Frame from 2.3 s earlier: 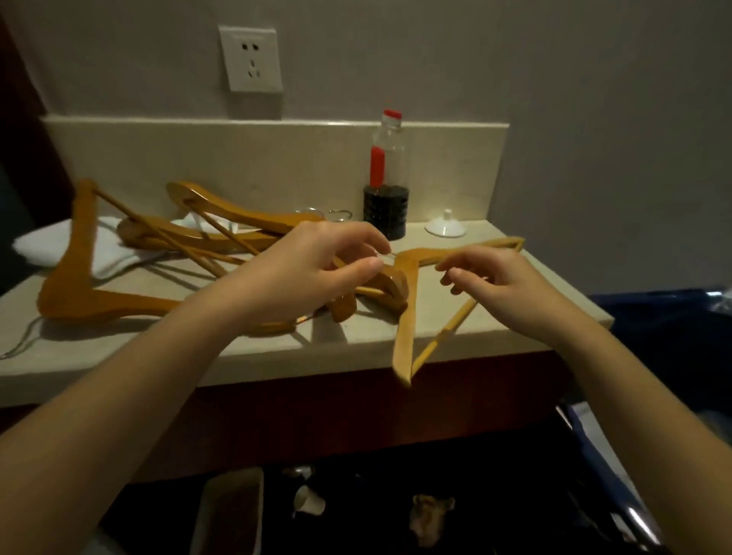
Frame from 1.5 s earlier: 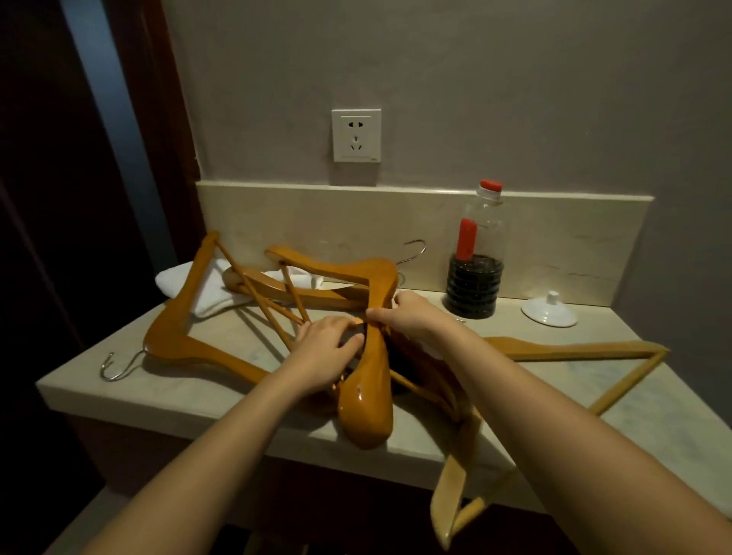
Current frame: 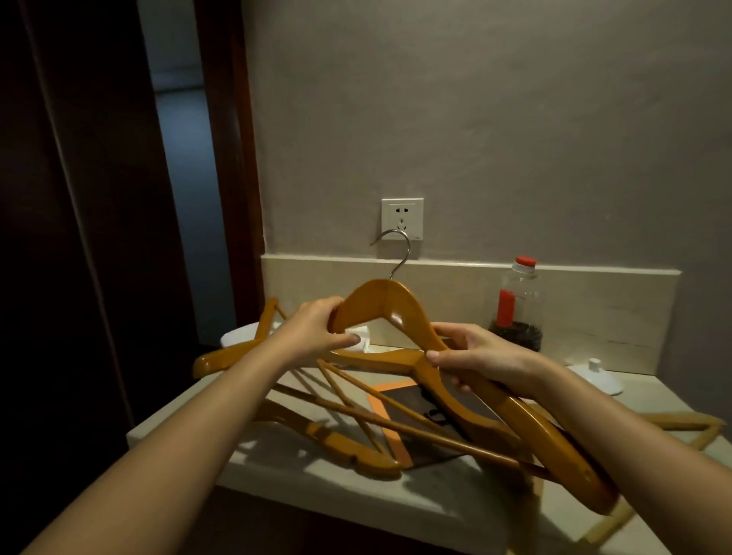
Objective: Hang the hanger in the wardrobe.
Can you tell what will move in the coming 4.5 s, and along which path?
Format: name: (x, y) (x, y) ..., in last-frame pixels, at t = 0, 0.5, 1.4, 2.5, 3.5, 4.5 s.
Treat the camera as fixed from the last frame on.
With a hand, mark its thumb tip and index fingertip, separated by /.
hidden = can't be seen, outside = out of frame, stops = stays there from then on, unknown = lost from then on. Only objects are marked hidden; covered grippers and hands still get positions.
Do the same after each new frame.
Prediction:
thick orange-brown wooden hanger: (385, 300) (275, 292) (137, 331) (95, 294) outside hidden
slim brown wooden hanger: (265, 406) (265, 406) (239, 399) (282, 272) (207, 495) outside
left hand: (362, 334)/(357, 314) (252, 325)/(244, 338) (116, 371)/(111, 374) (89, 338)/(88, 350) outside unknown
right hand: (424, 357)/(408, 332) (319, 330)/(315, 308) (243, 423)/(255, 382) (272, 312)/(270, 317) outside outside

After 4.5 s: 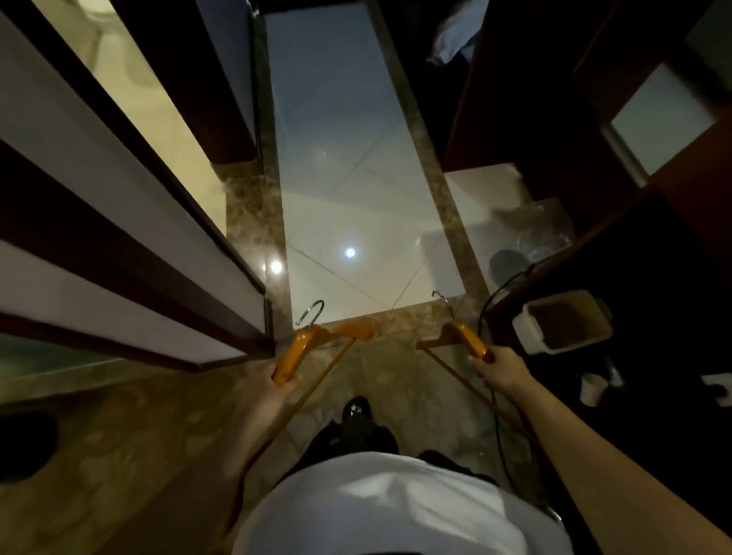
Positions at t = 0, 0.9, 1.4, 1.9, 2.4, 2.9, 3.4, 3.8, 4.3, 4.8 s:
thick orange-brown wooden hanger: (309, 339) (354, 246) (354, 192) (366, 107) (389, 44) (365, 40) outside outside outside outside
slim brown wooden hanger: (456, 333) (479, 239) (441, 98) (472, 81) (471, 22) outside outside outside outside outside
left hand: (303, 374)/(296, 386) (343, 266)/(339, 266) (349, 205)/(342, 212) (360, 114)/(355, 122) (384, 53)/(376, 60) (364, 43)/(357, 52) outside outside outside outside
right hand: (467, 359)/(473, 371) (479, 248)/(484, 262) (453, 118)/(451, 119) (482, 98)/(480, 104) (481, 38)/(478, 46) outside outside outside outside outside

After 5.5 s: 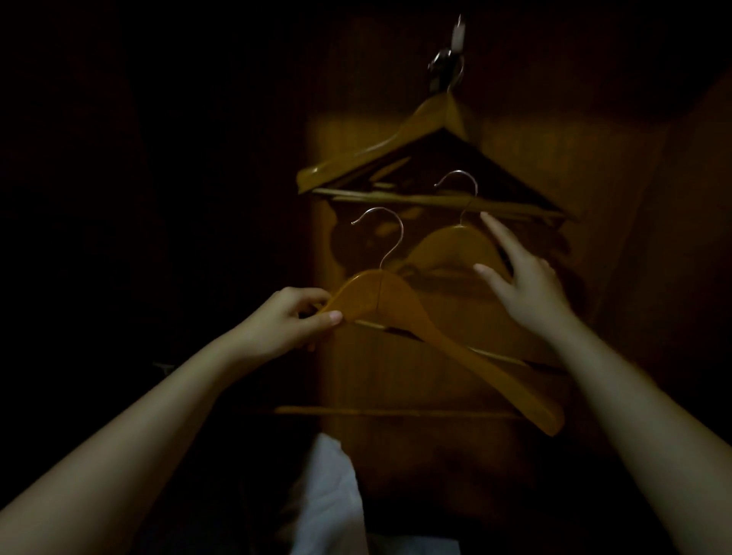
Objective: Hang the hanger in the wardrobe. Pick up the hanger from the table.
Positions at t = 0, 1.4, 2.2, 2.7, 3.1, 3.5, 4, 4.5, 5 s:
thick orange-brown wooden hanger: (380, 295) (398, 156) (476, 115) (475, 81) (444, 118) stops
slim brown wooden hanger: (460, 246) (452, 101) (488, 47) (488, 47) (488, 47) (488, 47) hidden hidden hidden
left hand: (341, 314)/(342, 322) (366, 178)/(367, 185) (438, 133)/(436, 144) (431, 113)/(427, 83) (406, 156)/(404, 116) (404, 154)/(401, 124) (429, 196)/(409, 151) (468, 328)/(466, 307) (463, 494)/(463, 494)
right hand: (474, 264)/(484, 207) (461, 127)/(465, 108) (473, 155)/(497, 65) (481, 108)/(500, 39) (456, 141)/(462, 99) (451, 162)/(466, 120) (466, 198)/(467, 169) (518, 333)/(506, 316) (558, 549)/(552, 548)

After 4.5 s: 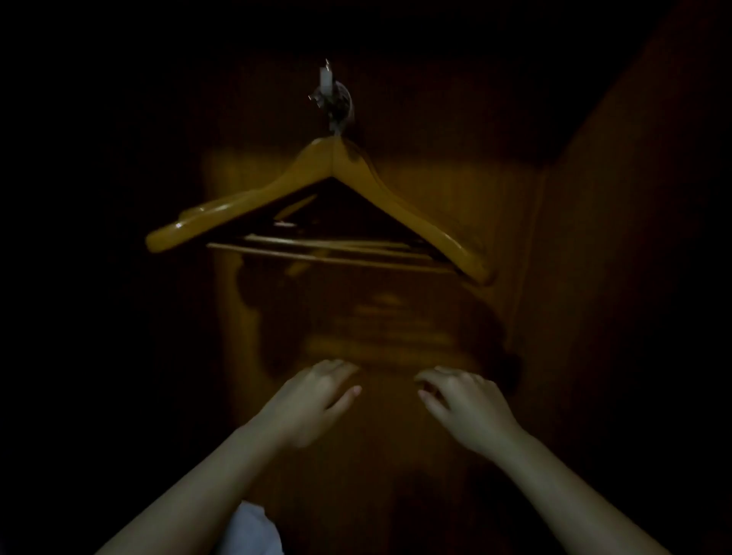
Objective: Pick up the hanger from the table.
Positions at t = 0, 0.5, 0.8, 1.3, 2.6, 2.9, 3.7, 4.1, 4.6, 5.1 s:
left hand: (361, 384)/(364, 357) outside outside outside outside outside outside outside outside outside
right hand: (416, 385)/(406, 364) outside outside unknown

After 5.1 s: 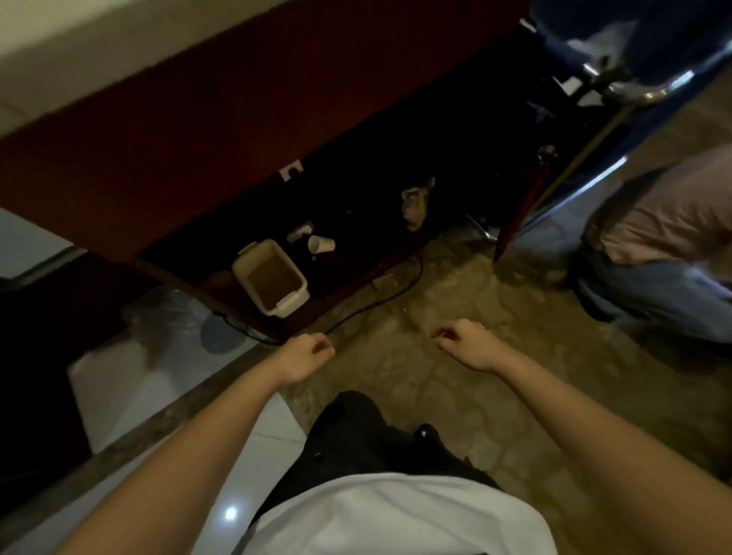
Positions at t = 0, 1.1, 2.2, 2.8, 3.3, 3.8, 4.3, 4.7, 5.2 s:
left hand: (333, 348)/(336, 352) outside outside outside outside outside outside outside outside
right hand: (434, 338)/(430, 333) outside outside outside outside outside outside outside outside

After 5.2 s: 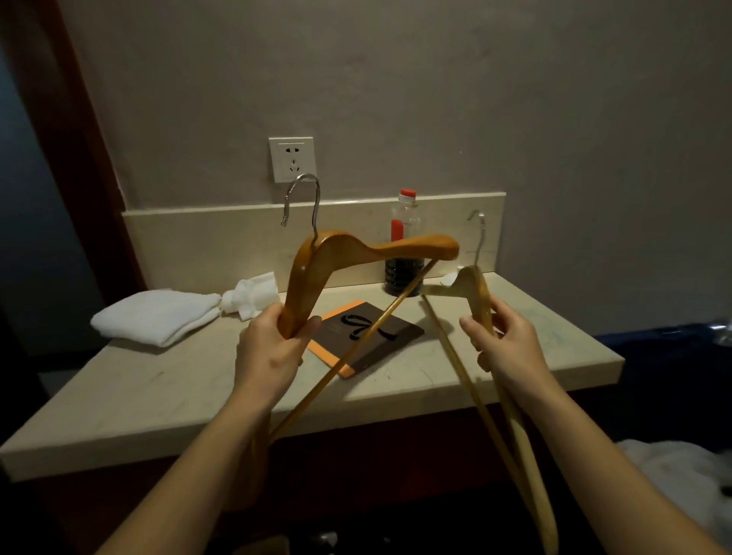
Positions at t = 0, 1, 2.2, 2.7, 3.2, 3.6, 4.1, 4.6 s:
thick orange-brown wooden hanger: (321, 252) outside hidden outside hidden hidden hidden hidden
pale slim wooden hanger: (472, 284) (74, 550) outside outside outside outside outside outside
left hand: (318, 309)/(305, 313) outside unknown
right hand: (463, 313)/(466, 291) outside outside outside outside outside outside outside

